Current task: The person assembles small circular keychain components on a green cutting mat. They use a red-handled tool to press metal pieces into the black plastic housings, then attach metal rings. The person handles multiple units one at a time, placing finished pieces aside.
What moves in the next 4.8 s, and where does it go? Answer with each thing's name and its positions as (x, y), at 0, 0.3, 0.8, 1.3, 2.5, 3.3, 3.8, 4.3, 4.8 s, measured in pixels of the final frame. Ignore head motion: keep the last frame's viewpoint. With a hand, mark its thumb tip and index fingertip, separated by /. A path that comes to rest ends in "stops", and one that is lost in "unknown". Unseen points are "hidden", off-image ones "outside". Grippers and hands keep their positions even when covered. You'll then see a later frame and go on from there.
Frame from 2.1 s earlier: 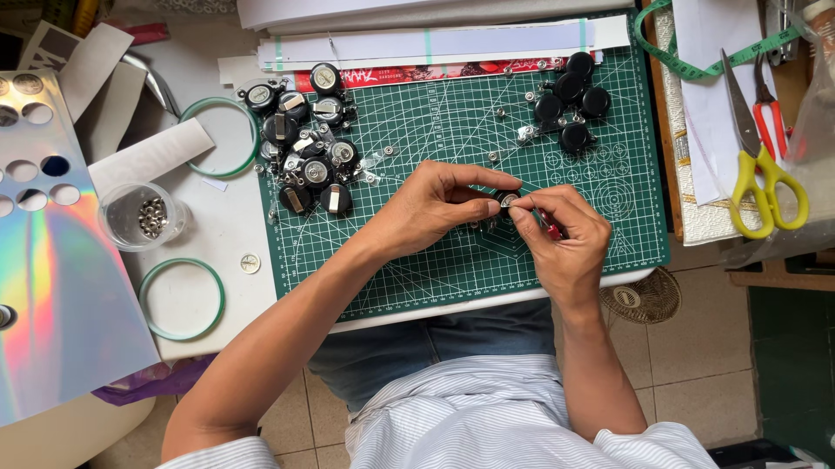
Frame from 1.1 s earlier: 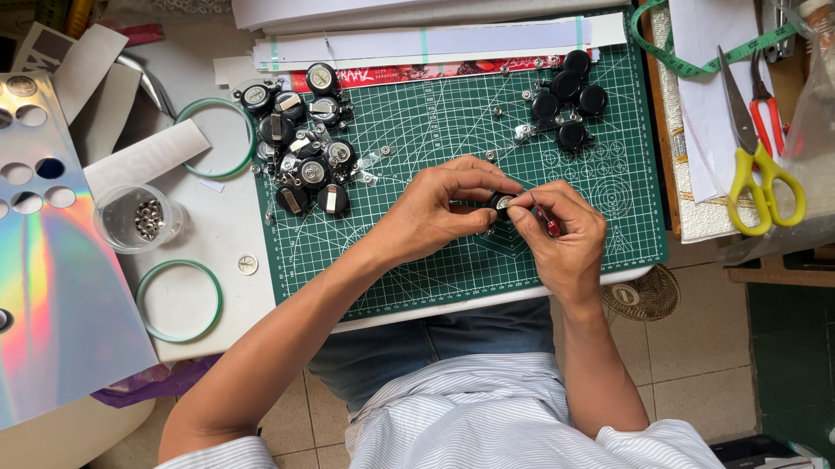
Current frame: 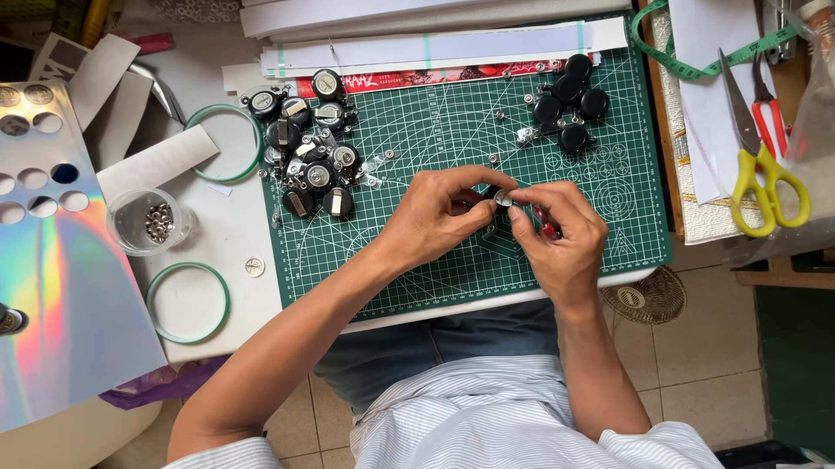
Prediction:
black round badge reel: (501, 199) (549, 195) (650, 201) (644, 225) (602, 242) (596, 240) (591, 234) (584, 233) (576, 227)
red-handled thread snips: (547, 227) (573, 222) (663, 216) (664, 234) (624, 248) (621, 245) (619, 241) (611, 240) (605, 236)
small round silver sticker: (502, 198) (549, 198) (645, 201) (643, 223) (602, 237) (600, 234) (596, 228) (588, 227) (582, 223)
left hand: (507, 196)/(526, 180) (546, 204)/(563, 188) (647, 210)/(662, 189) (642, 233)/(653, 217) (603, 247)/(610, 232) (594, 250)/(600, 233) (591, 245)/(596, 224) (585, 238)/(590, 218) (580, 234)/(584, 214)
right hand: (529, 202)/(536, 189) (546, 207)/(555, 198) (640, 211)/(644, 206) (643, 227)/(645, 225) (611, 234)/(610, 232) (604, 233)/(604, 232) (601, 234)/(599, 232) (594, 228)/(593, 226) (590, 227)/(589, 225)

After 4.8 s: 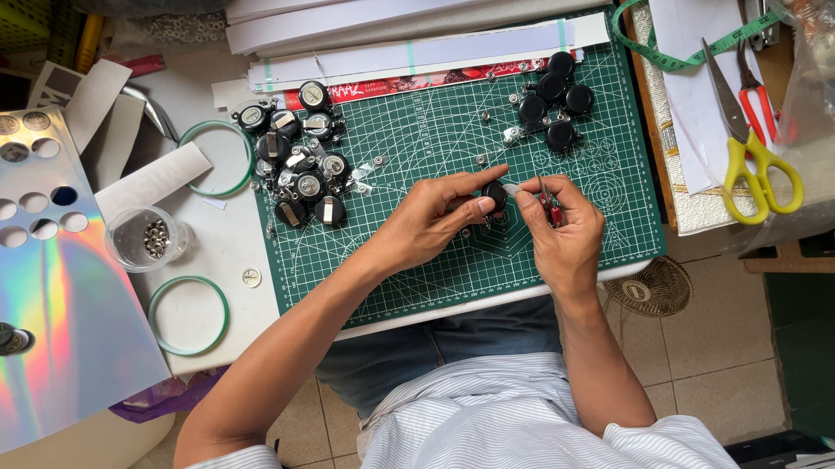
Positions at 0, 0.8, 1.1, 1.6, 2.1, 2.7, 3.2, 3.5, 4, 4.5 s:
black round badge reel: (493, 195) (490, 211) (475, 226) (469, 219) (455, 176) (465, 169) (473, 154) (461, 150) (475, 141) (397, 119)
red-handled thread snips: (553, 211) (546, 239) (519, 266) (509, 254) (484, 161) (506, 145) (530, 110) (518, 99) (546, 71) (433, 43)
small round silver sticker: (510, 189) (503, 217) (477, 241) (467, 231) (442, 141) (465, 125) (490, 90) (479, 78) (506, 53) (395, 17)
left hand: (496, 208)/(510, 169) (481, 236)/(498, 198) (452, 260)/(471, 221) (439, 245)/(459, 205) (413, 154)/(434, 121) (436, 135)/(457, 104) (461, 99)/(480, 70) (448, 83)/(468, 58) (479, 65)/(496, 40) (348, 26)/(373, 1)
right hand: (524, 195)/(523, 192) (509, 222)/(510, 218) (486, 242)/(487, 238) (468, 220)/(470, 216) (450, 144)/(452, 143) (475, 126)/(477, 124) (489, 92)/(492, 91) (485, 81)/(487, 81) (511, 54)/(512, 56) (418, 19)/(423, 23)

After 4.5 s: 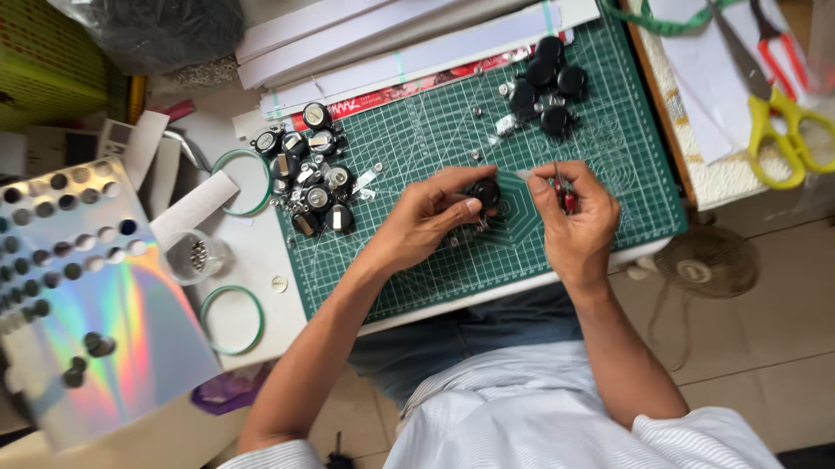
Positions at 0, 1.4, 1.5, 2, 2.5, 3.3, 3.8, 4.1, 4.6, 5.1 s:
black round badge reel: (484, 194) (477, 233) stops
red-handled thread snips: (566, 197) (628, 267) (619, 268) (580, 287) (560, 299) (488, 298) (494, 293) (494, 302) (448, 322) (486, 330)
small round silver sticker: (523, 173) (539, 202) (537, 204) (488, 205) (403, 242) (290, 292) (287, 290) (270, 303) (234, 321) (241, 328)
left hand: (486, 201)/(502, 164) (521, 285)/(514, 264) (546, 291)/(535, 268) (475, 287)/(472, 280) (235, 430)/(218, 432) (205, 390)/(190, 374) (209, 387)/(199, 365) (199, 393)/(190, 375) (151, 398)/(141, 393) (376, 359)/(326, 318)
right hand: (550, 177)/(552, 175) (585, 251)/(587, 243) (576, 258)/(579, 248) (533, 282)/(539, 265) (530, 280)/(528, 276) (453, 288)/(461, 276) (463, 276)/(467, 269) (451, 279)/(446, 276) (417, 308)/(421, 294) (444, 312)/(444, 307)

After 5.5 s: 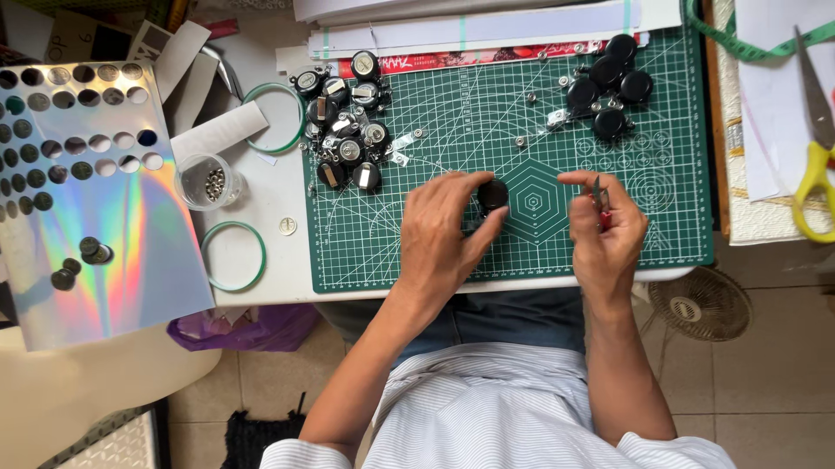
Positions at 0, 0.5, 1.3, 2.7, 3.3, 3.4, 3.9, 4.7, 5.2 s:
black round badge reel: (492, 194) (520, 200) (515, 200) (516, 200) (526, 198) (527, 198) (524, 189) (523, 176) (522, 175)
red-handled thread snips: (601, 210) (524, 210) (467, 227) (474, 225) (493, 224) (494, 224) (493, 206) (492, 182) (490, 182)
left hand: (504, 211)/(487, 176) (474, 227)/(477, 177) (414, 227)/(414, 188) (421, 230)/(418, 186) (443, 230)/(441, 186) (445, 231)/(443, 187) (438, 208)/(437, 163) (438, 183)/(437, 134) (436, 183)/(435, 135)
right hand: (572, 197)/(559, 183) (507, 220)/(512, 176) (445, 229)/(447, 191) (457, 231)/(460, 193) (472, 229)/(474, 193) (473, 229)/(475, 193) (471, 211)/(471, 175) (468, 186)/(470, 151) (466, 185)/(468, 153)

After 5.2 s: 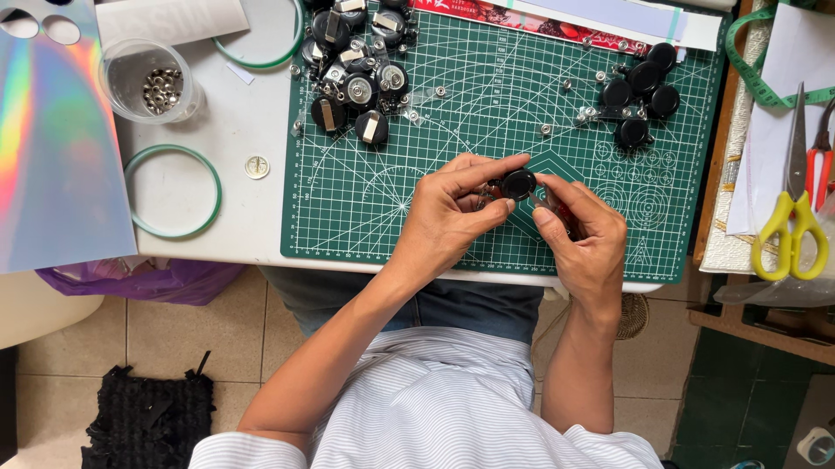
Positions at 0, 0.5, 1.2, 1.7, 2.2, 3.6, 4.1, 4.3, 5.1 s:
black round badge reel: (518, 184) (511, 176) (497, 177) (493, 184) (489, 184) (496, 160) (493, 123) (495, 119) (467, 88)
red-handled thread snips: (557, 212) (551, 205) (540, 205) (537, 209) (535, 209) (547, 183) (568, 148) (556, 147) (536, 133)
left hand: (512, 206)/(527, 157) (505, 198)/(520, 148) (492, 200)/(507, 149) (486, 205)/(502, 155) (480, 204)/(498, 156) (488, 182)/(506, 132) (492, 147)/(502, 95) (491, 144)/(502, 93) (464, 108)/(483, 64)
right hand: (532, 210)/(539, 177) (525, 204)/(531, 168) (515, 204)/(521, 170) (512, 205)/(517, 176) (508, 206)/(513, 177) (522, 181)/(526, 153) (545, 145)/(570, 117) (566, 134)/(551, 121) (514, 132)/(527, 96)

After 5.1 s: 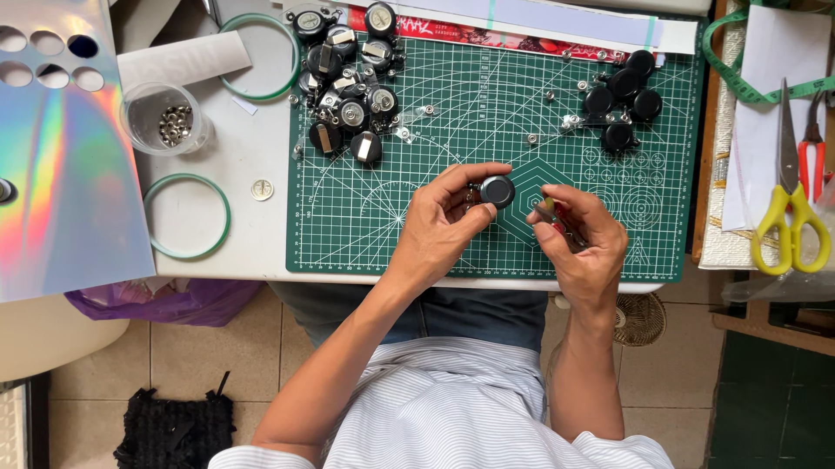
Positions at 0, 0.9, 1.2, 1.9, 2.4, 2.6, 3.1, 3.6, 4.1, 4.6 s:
black round badge reel: (496, 191) (467, 192) (472, 201) (475, 212) (478, 220) (479, 226) (484, 233) (484, 233) (486, 230) (493, 236)
red-handled thread snips: (558, 221) (535, 235) (527, 236) (523, 235) (528, 241) (529, 248) (527, 254) (528, 255) (537, 248) (555, 241)
left hand: (494, 209)/(509, 172) (473, 214)/(478, 170) (475, 220)/(477, 182) (471, 226)/(482, 193) (470, 233)/(486, 204) (472, 236)/(490, 209) (476, 243)/(492, 216) (477, 243)/(494, 218) (477, 245)/(493, 216) (489, 257)/(501, 221)
right hand: (538, 221)/(548, 190) (509, 237)/(523, 212) (501, 241)/(515, 214) (500, 240)/(512, 216) (507, 249)/(517, 218) (508, 253)/(516, 223) (509, 267)/(516, 229) (511, 269)/(515, 232) (540, 255)/(525, 230) (552, 243)/(543, 229)

